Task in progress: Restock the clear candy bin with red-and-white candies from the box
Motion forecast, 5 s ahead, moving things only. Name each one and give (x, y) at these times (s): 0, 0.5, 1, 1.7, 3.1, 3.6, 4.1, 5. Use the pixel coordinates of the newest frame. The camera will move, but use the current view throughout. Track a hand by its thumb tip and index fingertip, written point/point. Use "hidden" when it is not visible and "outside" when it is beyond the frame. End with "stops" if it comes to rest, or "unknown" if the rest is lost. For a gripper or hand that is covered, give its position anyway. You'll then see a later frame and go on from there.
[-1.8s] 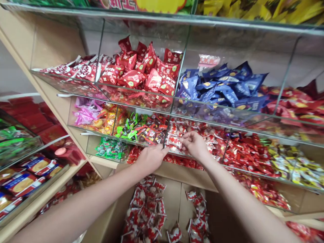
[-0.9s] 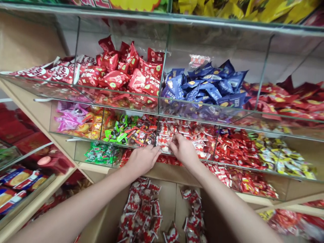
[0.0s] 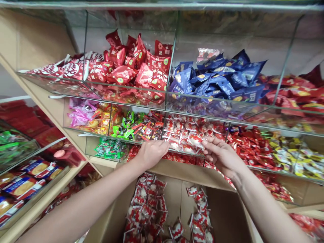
red-and-white wrapped candy: (195, 140) (191, 135) (197, 137) (187, 138) hidden hidden hidden hidden
left hand: (168, 146)/(165, 147) (164, 147)/(163, 149) (174, 140)/(172, 142) (170, 146)/(171, 146) (182, 137)/(173, 134) (186, 137)/(175, 129) (184, 134)/(177, 126) (173, 154)/(174, 147)
right hand: (203, 143)/(204, 142) (193, 135)/(199, 132) (203, 137)/(206, 134) (191, 138)/(195, 136) (180, 126)/(181, 128) (174, 119)/(172, 116) (181, 119)/(177, 119) (173, 138)/(174, 138)

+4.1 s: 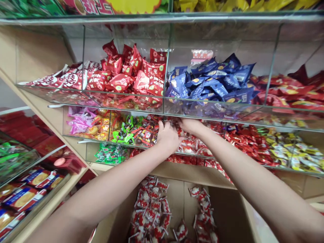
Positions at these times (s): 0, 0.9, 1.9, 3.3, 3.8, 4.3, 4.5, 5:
left hand: (183, 136)/(176, 129) (174, 156)/(175, 149) (180, 128)/(181, 127) (185, 137)/(181, 128) (186, 138)/(181, 128) (190, 135)/(182, 129) (188, 129)/(183, 126) (190, 134)/(193, 124)
right hand: (180, 121)/(176, 121) (173, 140)/(174, 140) (188, 133)/(189, 134) (179, 116)/(181, 117) unknown

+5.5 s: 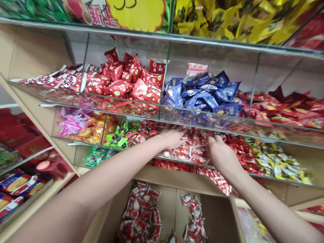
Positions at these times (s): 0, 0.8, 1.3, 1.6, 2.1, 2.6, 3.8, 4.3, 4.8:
red-and-white wrapped candy: hidden hidden (209, 147) (202, 140) (201, 138) (217, 150) hidden hidden hidden
left hand: (186, 142)/(188, 131) (193, 143)/(193, 142) (191, 142)/(192, 143) (194, 144)/(196, 143) (194, 142)/(195, 142) (198, 146)/(199, 143) (196, 141)/(194, 142) (186, 148)/(188, 147) (169, 159)/(173, 151)
right hand: (212, 147)/(207, 143) (206, 142)/(205, 145) (210, 139)/(211, 138) (204, 146)/(205, 147) (209, 145)/(206, 145) (224, 153)/(225, 155) (207, 143)/(207, 144) (208, 155)/(206, 153) (187, 151)/(186, 150)

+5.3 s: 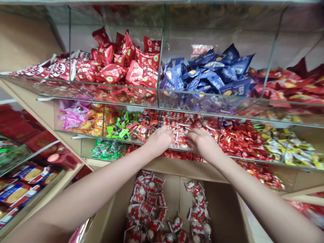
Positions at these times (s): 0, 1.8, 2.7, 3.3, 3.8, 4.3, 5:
red-and-white wrapped candy: hidden hidden (198, 189) (187, 177) (185, 178) (183, 164) (190, 162)
left hand: (172, 137)/(173, 137) (180, 138)/(191, 137) (190, 163)/(194, 158) (181, 171)/(186, 164) (185, 181)/(181, 165) (183, 164)/(176, 152) (188, 161)/(186, 151)

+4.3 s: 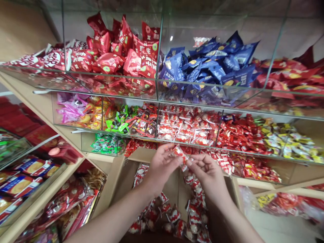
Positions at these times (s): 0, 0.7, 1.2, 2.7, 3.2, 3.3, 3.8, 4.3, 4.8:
red-and-white wrapped candy: (181, 157) (188, 154) (185, 133) hidden hidden hidden hidden hidden hidden
left hand: (181, 156)/(175, 146) (186, 153)/(184, 144) (184, 133)/(184, 137) (167, 145)/(165, 145) (165, 129)/(162, 131) (165, 125)/(163, 127) (165, 125)/(162, 125) (168, 132)/(163, 131) (166, 135)/(163, 136)
right hand: (189, 162)/(192, 159) (193, 153)/(194, 148) (192, 135)/(191, 133) (170, 129)/(172, 131) (171, 136)/(176, 141) (172, 136)/(175, 140) (173, 139)/(176, 144) (173, 137)/(174, 141) (187, 139)/(186, 135)

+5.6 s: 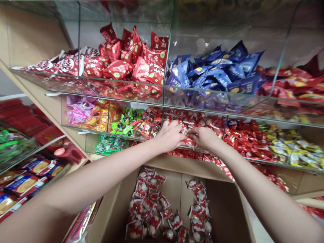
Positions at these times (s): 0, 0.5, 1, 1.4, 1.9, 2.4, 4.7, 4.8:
left hand: (185, 144)/(184, 139) (186, 143)/(188, 140) (190, 142)/(189, 135) (191, 145)/(187, 136) (192, 143)/(185, 138) (184, 132)/(180, 133) (143, 227)/(137, 184) (139, 229)/(135, 185)
right hand: (193, 135)/(189, 136) (191, 134)/(188, 133) (190, 129)/(189, 126) (202, 137)/(199, 136) (205, 142)/(203, 143) (193, 141)/(192, 140) unknown

